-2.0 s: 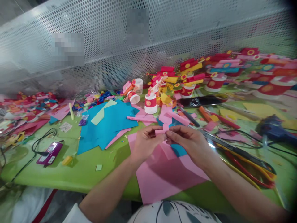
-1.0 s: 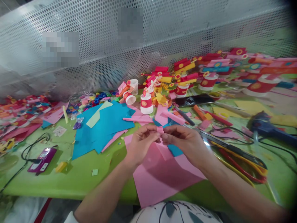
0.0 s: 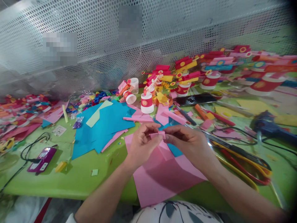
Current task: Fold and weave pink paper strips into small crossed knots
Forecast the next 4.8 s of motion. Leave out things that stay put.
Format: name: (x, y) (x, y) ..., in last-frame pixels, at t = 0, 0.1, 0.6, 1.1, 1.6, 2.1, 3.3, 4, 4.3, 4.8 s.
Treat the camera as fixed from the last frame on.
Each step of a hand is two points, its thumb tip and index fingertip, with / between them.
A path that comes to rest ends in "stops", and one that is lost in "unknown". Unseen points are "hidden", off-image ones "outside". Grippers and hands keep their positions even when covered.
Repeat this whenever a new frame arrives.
left hand: (164, 134)/(162, 128) (163, 134)/(160, 127) (161, 134)/(159, 127) (162, 130)/(163, 129) (160, 129)/(160, 130) (160, 129)/(161, 129) (162, 133)/(162, 131) (165, 135)/(163, 134) (162, 133)/(162, 131) (163, 134)/(162, 131)

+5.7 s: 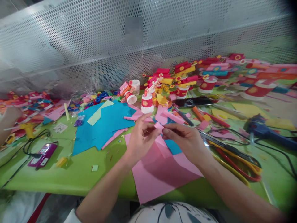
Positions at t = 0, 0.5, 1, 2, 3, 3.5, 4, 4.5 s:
small woven pink paper knot: (159, 126) (159, 127) (162, 129) (160, 132) (162, 129) (163, 131) (163, 134) (164, 134)
left hand: (161, 130)/(153, 115) (163, 131)/(159, 133) (162, 133)/(161, 135) (160, 128)/(160, 132) (164, 132)/(161, 132) (167, 134)/(162, 133) (164, 139)/(167, 126) (164, 136)/(161, 135)
right hand: (162, 129)/(160, 129) (163, 132)/(162, 129) (163, 134)/(161, 131) (166, 133)/(160, 132) (164, 132)/(162, 128) (165, 129)/(164, 132) (166, 135)/(166, 134) (169, 132)/(166, 130)

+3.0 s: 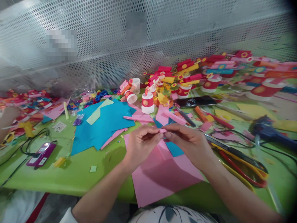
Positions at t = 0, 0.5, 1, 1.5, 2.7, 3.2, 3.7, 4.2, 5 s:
small woven pink paper knot: (162, 131) (163, 132) (163, 136) (165, 136) (164, 134) (165, 137) (166, 134) (164, 132) (177, 138)
scissors with red and yellow handles: (222, 157) (222, 157) (222, 157) (222, 157) (222, 157) (222, 157) (222, 157) (218, 155) (241, 159)
left hand: (164, 135)/(162, 133) (167, 136)/(163, 135) (164, 142)/(167, 128) (164, 138)/(161, 137) (168, 138)/(165, 135) (166, 141)/(166, 138) (165, 135)/(162, 130) (165, 134)/(162, 130) (177, 141)/(173, 138)
right hand: (164, 134)/(162, 129) (165, 131)/(164, 133) (166, 137)/(167, 136) (169, 134)/(166, 132) (166, 136)/(164, 133) (169, 138)/(169, 140) (176, 135)/(164, 132) (241, 179)/(230, 174) (259, 168)/(241, 156)

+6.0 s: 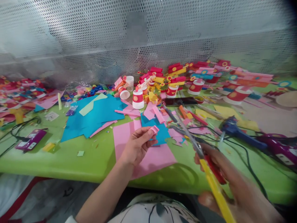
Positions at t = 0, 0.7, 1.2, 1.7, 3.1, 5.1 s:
small woven pink paper knot: (155, 129) (154, 132) (154, 133) (153, 132) (154, 134) (133, 119)
scissors with red and yellow handles: (202, 157) (185, 158) (186, 158) (186, 158) (189, 160) (188, 140)
left hand: (153, 131)/(152, 129) (153, 133)/(153, 132) (154, 134)/(154, 133) (154, 134)/(154, 132) (154, 135)/(154, 132) (133, 120)/(133, 120)
right hand: (198, 183)/(198, 144) (177, 171)/(181, 148) (179, 171)/(181, 149) (178, 170)/(181, 148) (181, 173)/(179, 148) (186, 148)/(190, 138)

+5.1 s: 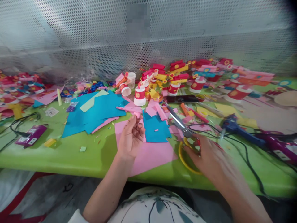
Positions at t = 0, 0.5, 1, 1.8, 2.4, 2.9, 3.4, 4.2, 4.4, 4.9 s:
small woven pink paper knot: (137, 115) (115, 102) (130, 101) (148, 119) hidden hidden hidden hidden hidden hidden
scissors with red and yellow handles: (190, 136) (182, 133) (184, 132) (189, 131) stops
left hand: (137, 116)/(137, 116) (117, 102)/(115, 102) (131, 101)/(131, 101) (147, 121)/(149, 118) (146, 121)/(146, 118) (147, 122)/(148, 121) (143, 117)/(144, 116) (118, 112)/(122, 100) (122, 112)/(126, 102) (121, 111)/(125, 111)
right hand: (188, 144)/(192, 135) (183, 137)/(186, 132) unknown

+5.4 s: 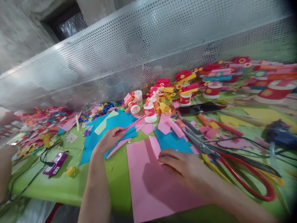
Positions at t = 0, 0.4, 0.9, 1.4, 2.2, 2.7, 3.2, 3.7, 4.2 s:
long pink paper strip: (133, 125) (175, 135) (177, 139) (170, 146) (159, 159) (139, 146) (154, 157) (157, 151) (161, 150)
long pink paper strip: (134, 124) (176, 134) (178, 137) (171, 144) (162, 156) (188, 174) (174, 174) (176, 180) (176, 178)
left hand: (127, 132)/(128, 132) (150, 145)/(152, 142) (156, 144)/(157, 151) (163, 147)/(162, 156) (168, 150)/(166, 164) (147, 130)/(147, 136) (163, 145)/(162, 150) (164, 146)/(161, 155) (160, 151)/(161, 156)
right hand: (165, 163)/(158, 166) (170, 141)/(168, 134) (176, 139)/(174, 135) (173, 142)/(169, 136) (184, 130)/(177, 130) (190, 127)/(185, 131) (170, 140)/(172, 149) (165, 147)/(167, 154) (165, 149)/(169, 159)

